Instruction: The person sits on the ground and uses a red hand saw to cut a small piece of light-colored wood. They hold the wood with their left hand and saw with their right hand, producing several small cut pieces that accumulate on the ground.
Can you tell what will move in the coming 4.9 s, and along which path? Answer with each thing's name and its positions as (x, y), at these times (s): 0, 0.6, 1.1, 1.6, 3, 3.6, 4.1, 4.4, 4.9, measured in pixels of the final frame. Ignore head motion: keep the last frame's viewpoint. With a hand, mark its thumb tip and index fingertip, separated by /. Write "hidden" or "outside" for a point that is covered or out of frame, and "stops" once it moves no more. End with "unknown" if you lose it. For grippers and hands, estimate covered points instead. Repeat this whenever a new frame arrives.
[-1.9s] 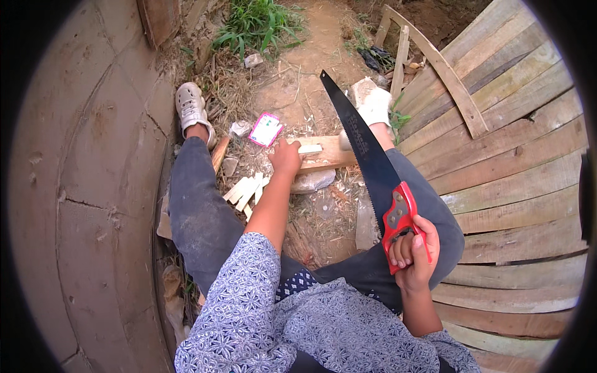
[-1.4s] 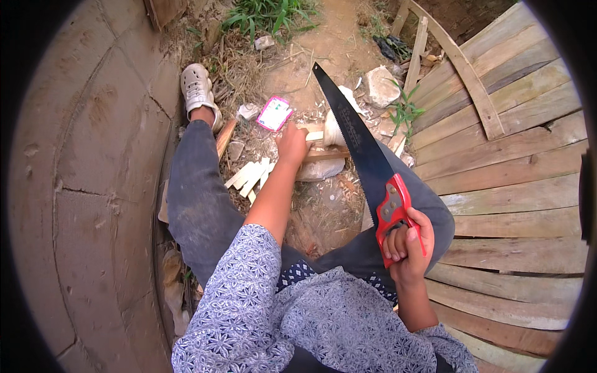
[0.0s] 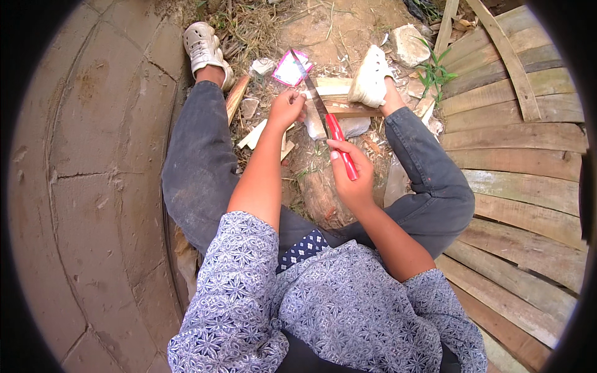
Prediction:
red-handled hand saw: (325, 114) (341, 149) (324, 106) (323, 92) (330, 116) (332, 114) (351, 157) (324, 91) (337, 133)
left hand: (302, 94)/(304, 98) (301, 90)/(301, 100) (301, 94)/(302, 104) (303, 91)/(301, 104) (272, 86)/(274, 98) (298, 88)/(300, 104) (296, 89)/(299, 105) (299, 90)/(301, 107) (295, 96)/(297, 112)
right hand: (333, 156)/(329, 144) (351, 199)/(347, 191) (331, 141)/(327, 134) (328, 120)/(324, 116) (335, 153)/(331, 149) (339, 152)/(335, 146) (364, 201)/(359, 196) (335, 122)/(330, 117) (351, 174)/(347, 170)

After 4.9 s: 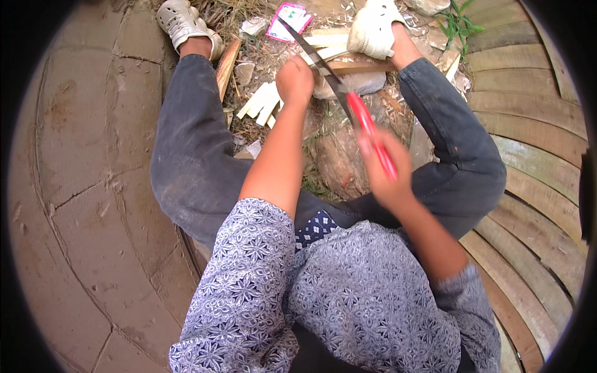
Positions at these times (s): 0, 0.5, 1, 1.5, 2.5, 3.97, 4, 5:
red-handled hand saw: (345, 95) (371, 129) (341, 78) (368, 55) (404, 61) (337, 44) (337, 44) (328, 38)
thin pale wood strip: (326, 53) (326, 49) (330, 49) (332, 34) (327, 47) (335, 33) stops
left hand: (294, 52)/(301, 70) (293, 47)/(303, 65) (295, 44)/(303, 61) (306, 33)/(323, 44) (308, 38)/(312, 50) (296, 35)/(304, 53) (296, 36)/(304, 54) (300, 38)/(304, 56)
right hand: (365, 145)/(359, 140) (389, 185)/(386, 178) (360, 125)/(355, 119) (386, 117)/(381, 101) (444, 147)/(440, 128) (351, 88)/(344, 81) (349, 87)/(343, 80) (339, 71)/(332, 66)

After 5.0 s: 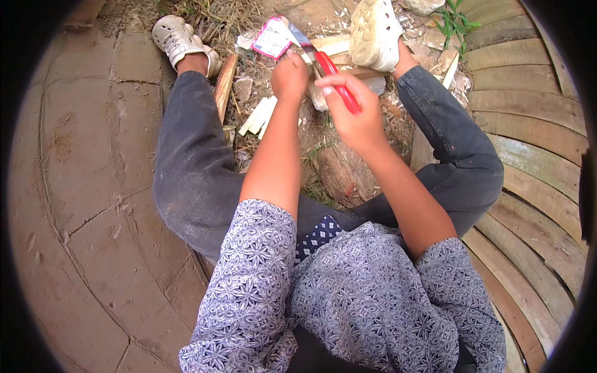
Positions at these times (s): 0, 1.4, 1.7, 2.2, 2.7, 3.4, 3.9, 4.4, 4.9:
red-handled hand saw: (317, 58) (328, 69) (323, 77) (323, 72) (326, 75) (323, 69) (323, 70) (321, 72) (346, 105)
thin pale wood strip: (328, 50) (329, 53) (314, 65) (328, 57) (327, 60) stops
left hand: (292, 54)/(298, 70) (299, 53)/(305, 65) (300, 63)/(307, 73) (291, 58)/(294, 69) (293, 63)/(293, 76) (296, 64)/(296, 74) stops
right hand: (331, 91)/(323, 86) (350, 100)/(344, 95) (342, 113)/(335, 107) (340, 114)/(332, 109) (340, 118)/(333, 113) (340, 110)/(332, 105) (340, 111)/(333, 106) (343, 113)/(335, 108) (370, 157)/(363, 151)

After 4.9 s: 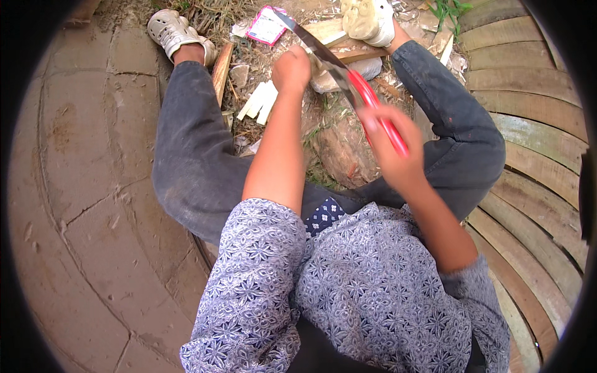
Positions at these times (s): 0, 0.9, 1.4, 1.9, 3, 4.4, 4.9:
red-handled hand saw: (344, 75) (343, 62) (335, 62) (350, 80) (362, 112) (367, 85) (345, 71)
right hand: (373, 126)/(365, 120) (372, 109)/(366, 103) (362, 107)/(354, 102) (382, 128)/(375, 124) (386, 164)/(381, 158) (409, 149)/(404, 140) (372, 123)/(366, 117)

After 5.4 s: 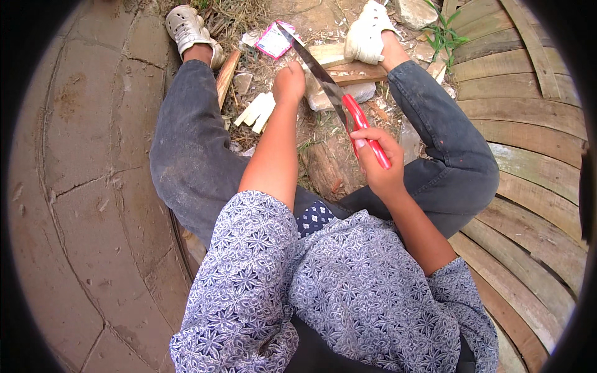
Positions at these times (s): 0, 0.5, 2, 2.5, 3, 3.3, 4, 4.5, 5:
red-handled hand saw: (340, 96) (338, 94) (343, 98) (347, 98) (358, 114) (339, 89) (339, 91) (339, 93) (335, 79)
right hand: (360, 143)/(354, 138) (357, 142)/(352, 136) (361, 145)/(355, 140) (368, 143)/(362, 138) (377, 160)/(372, 156) (361, 130)/(355, 126) (358, 135)/(352, 128) (363, 134)/(358, 127) (357, 120)/(351, 114)

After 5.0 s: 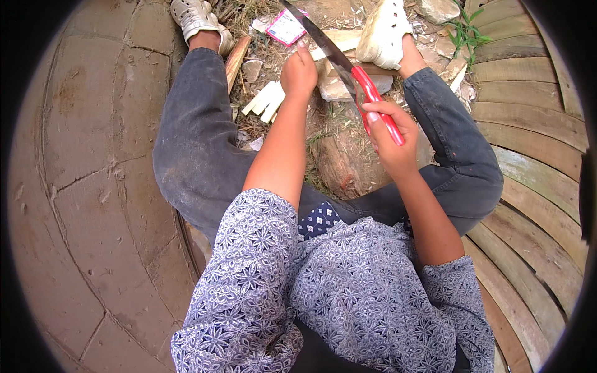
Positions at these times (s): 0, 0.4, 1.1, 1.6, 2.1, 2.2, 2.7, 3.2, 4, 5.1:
red-handled hand saw: (349, 71) (343, 67) (342, 68) (362, 105) (367, 112) (372, 123) (322, 45) (319, 37) (350, 95) (348, 88)
thin pale wood strip: (332, 49) (332, 47) (333, 46) (331, 46) (332, 44) (332, 44) (318, 50) (316, 51) (329, 46) (330, 46)
right hand: (371, 117)/(365, 110) (366, 110)/(360, 104) (367, 112)/(360, 106) (384, 157)/(377, 152) (387, 170)/(382, 165) (392, 176)/(388, 172) (343, 84)/(337, 80) (341, 72)/(335, 68) (373, 147)/(369, 142) (367, 137)/(363, 132)

